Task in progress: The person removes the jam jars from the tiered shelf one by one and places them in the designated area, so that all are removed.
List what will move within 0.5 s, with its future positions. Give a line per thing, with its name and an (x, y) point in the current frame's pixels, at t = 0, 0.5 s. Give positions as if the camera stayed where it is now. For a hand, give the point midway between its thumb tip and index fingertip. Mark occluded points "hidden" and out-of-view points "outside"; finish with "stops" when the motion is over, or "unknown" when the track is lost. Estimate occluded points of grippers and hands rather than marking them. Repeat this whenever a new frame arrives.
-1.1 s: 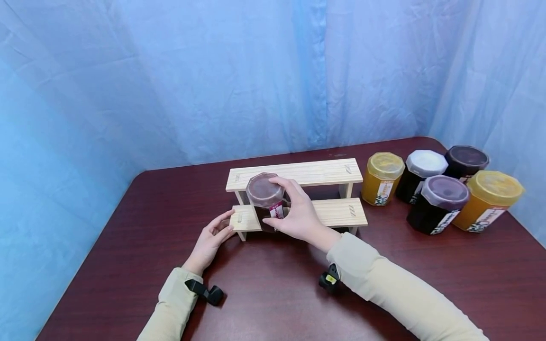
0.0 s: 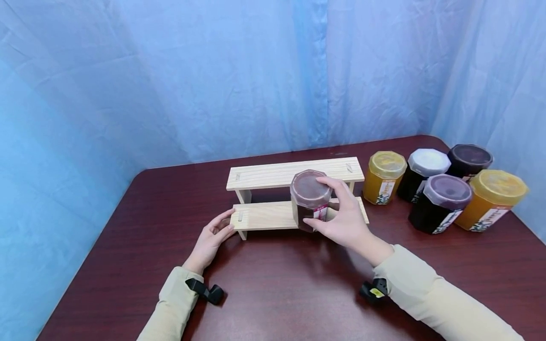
dark red jam jar with pink label: (311, 199) (340, 201)
right hand: (315, 199) (343, 201)

